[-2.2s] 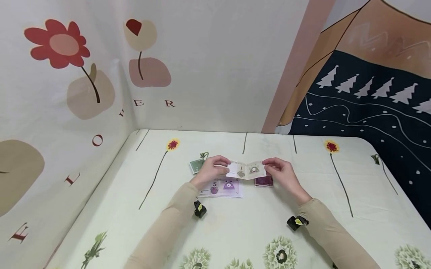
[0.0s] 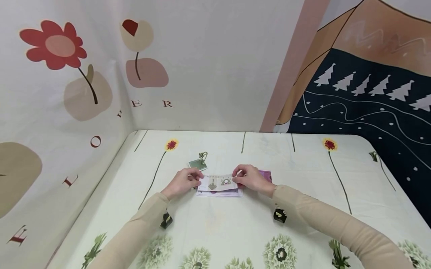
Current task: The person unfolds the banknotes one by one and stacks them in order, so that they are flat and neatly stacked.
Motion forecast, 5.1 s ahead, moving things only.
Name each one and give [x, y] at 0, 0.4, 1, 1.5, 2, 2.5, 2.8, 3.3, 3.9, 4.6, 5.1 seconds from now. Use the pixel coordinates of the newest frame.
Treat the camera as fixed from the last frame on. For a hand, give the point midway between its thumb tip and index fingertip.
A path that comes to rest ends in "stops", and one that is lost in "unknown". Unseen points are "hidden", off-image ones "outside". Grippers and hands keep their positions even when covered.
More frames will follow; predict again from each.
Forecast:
white and beige banknote: [218, 183] [219, 185] [219, 186] [219, 185] [219, 185] [227, 187] stops
magenta banknote: [265, 176] [265, 176] [265, 176] [265, 176] [265, 176] [265, 176] [265, 176] [264, 179] [265, 179] [266, 179] [261, 168]
left hand: [195, 181] [196, 183] [196, 184] [195, 183] [195, 180] [209, 177] [220, 175] [236, 175] [251, 173] [256, 171] [248, 163]
right hand: [227, 179] [228, 183] [227, 183] [229, 186] [227, 182] [241, 178] [252, 177] [264, 176] [265, 177] [265, 177] [262, 175]

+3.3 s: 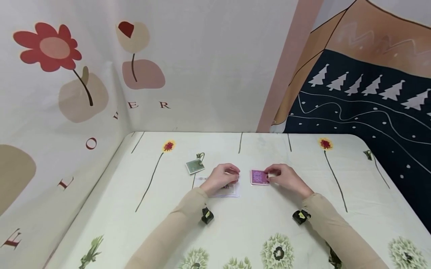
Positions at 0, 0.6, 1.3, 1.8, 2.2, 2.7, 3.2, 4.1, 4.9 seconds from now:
magenta banknote: [259, 177] [260, 178] [261, 178] [256, 168] [250, 158] [250, 156] [249, 159] [249, 164] [243, 163]
left hand: [233, 175] [248, 173] [253, 171] [245, 164] [239, 156] [239, 159] [244, 163] [243, 166] [226, 156]
right hand: [261, 176] [262, 177] [262, 177] [259, 175] [250, 172] [249, 163] [248, 163] [246, 163] [252, 165]

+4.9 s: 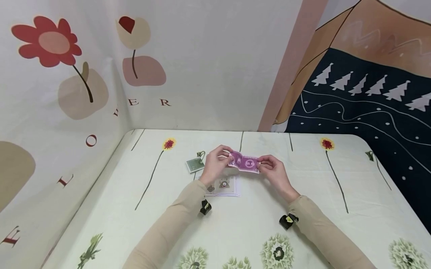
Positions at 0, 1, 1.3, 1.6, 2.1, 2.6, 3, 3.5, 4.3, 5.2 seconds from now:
magenta banknote: [244, 163] [224, 170] [221, 175] [217, 179] [216, 184] stops
left hand: [227, 156] [203, 167] [199, 171] [196, 176] [196, 183] [194, 184] [194, 185] [189, 175] [180, 165] [181, 165]
right hand: [253, 164] [236, 169] [231, 173] [227, 177] [225, 184] [225, 184] [225, 185] [227, 180] [207, 169] [196, 164]

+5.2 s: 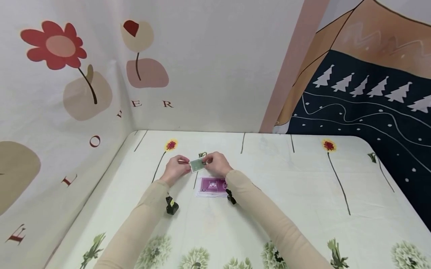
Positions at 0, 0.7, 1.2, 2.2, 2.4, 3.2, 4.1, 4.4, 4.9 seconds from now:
green banknote: [197, 164] [198, 164] [200, 164] [216, 162] [216, 162] [220, 164] [220, 164] [222, 167] [223, 172]
left hand: [183, 166] [186, 164] [188, 162] [204, 159] [205, 160] [207, 162] [199, 162] [200, 166] [201, 170]
right hand: [198, 165] [198, 165] [202, 164] [217, 157] [216, 158] [219, 160] [230, 160] [232, 164] [230, 169]

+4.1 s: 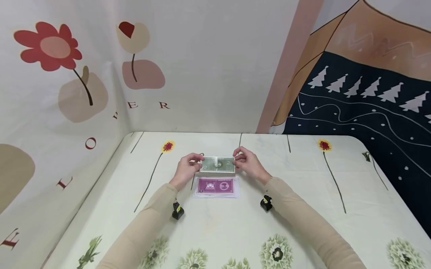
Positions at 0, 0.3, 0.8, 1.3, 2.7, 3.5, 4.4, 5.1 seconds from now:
green banknote: [218, 164] [220, 167] [220, 173] [217, 177] [216, 185] stops
left hand: [196, 163] [198, 167] [198, 171] [196, 175] [194, 185] [192, 180] [197, 181] [211, 183]
right hand: [228, 160] [229, 165] [228, 169] [225, 173] [222, 186] [224, 182] stops

